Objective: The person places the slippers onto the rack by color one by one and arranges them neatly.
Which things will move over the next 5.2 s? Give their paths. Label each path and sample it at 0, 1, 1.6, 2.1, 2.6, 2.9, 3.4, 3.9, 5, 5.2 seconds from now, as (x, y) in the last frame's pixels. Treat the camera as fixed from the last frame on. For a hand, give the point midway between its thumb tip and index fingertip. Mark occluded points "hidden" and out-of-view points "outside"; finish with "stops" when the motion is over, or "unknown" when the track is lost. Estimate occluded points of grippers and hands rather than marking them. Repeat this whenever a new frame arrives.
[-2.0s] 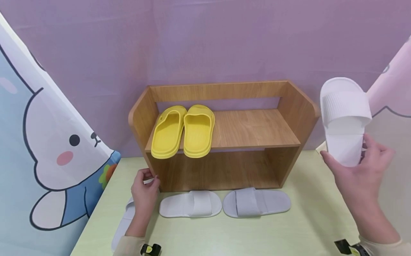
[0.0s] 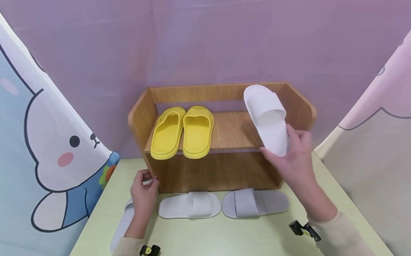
white slipper: (267, 119) (263, 123) (264, 127) stops
right hand: (271, 138) (268, 138) (268, 137) (267, 136) (266, 138) (267, 138) (282, 141) (299, 157) (290, 163) (290, 163)

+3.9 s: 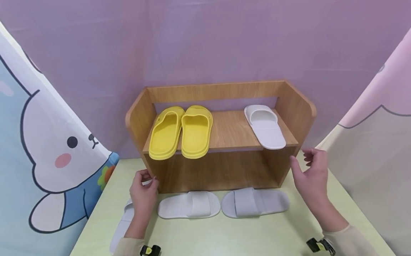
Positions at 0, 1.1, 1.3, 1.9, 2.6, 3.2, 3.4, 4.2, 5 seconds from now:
left hand: (151, 176) (152, 175) (151, 175) (151, 176) (151, 178) (167, 197) (175, 204) (182, 207) (181, 211)
right hand: (298, 156) (289, 162) stops

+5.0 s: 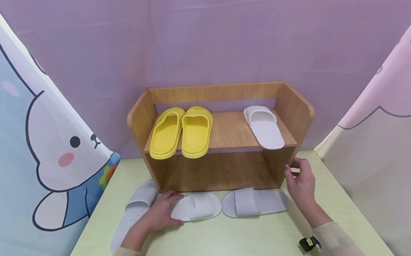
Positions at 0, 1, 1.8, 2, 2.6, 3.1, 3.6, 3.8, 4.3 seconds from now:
white slipper: (193, 207) (210, 194) (227, 181) (230, 176) (235, 156) (233, 142) (230, 134) (227, 134) (226, 134)
left hand: (182, 210) (196, 203) (212, 194) (216, 190) (223, 171) (221, 155) (219, 145) (217, 143) (218, 142)

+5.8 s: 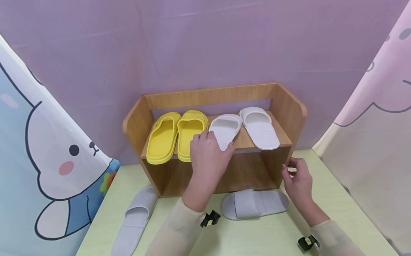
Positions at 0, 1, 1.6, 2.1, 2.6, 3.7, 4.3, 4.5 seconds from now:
white slipper: (224, 132) (228, 136) (232, 134) (233, 131) stops
left hand: (221, 141) (230, 152) (236, 151) (235, 147) (234, 145) (231, 152) (195, 188) (186, 195)

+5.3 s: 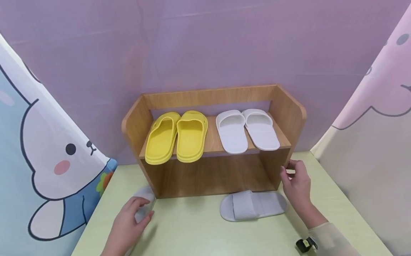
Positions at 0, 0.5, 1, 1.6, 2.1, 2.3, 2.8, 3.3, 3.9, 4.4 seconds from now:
gray slipper: (141, 210) (141, 210) (141, 210) (141, 210) (135, 216) (135, 215) (131, 216) (128, 218) (127, 222) (138, 222)
left hand: (150, 208) (138, 214) (129, 221) (127, 232) (126, 240) (126, 240) (118, 241) (109, 242) (107, 244) (121, 239)

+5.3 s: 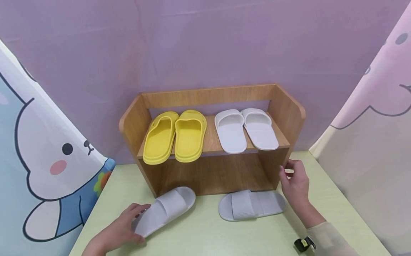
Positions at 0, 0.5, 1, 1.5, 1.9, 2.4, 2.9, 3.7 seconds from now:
gray slipper: (164, 212) (179, 202) (189, 192) (195, 184) (195, 178) (194, 177) stops
left hand: (149, 224) (164, 212) (174, 203) (182, 196) (184, 190) (185, 188) (186, 188) (187, 191)

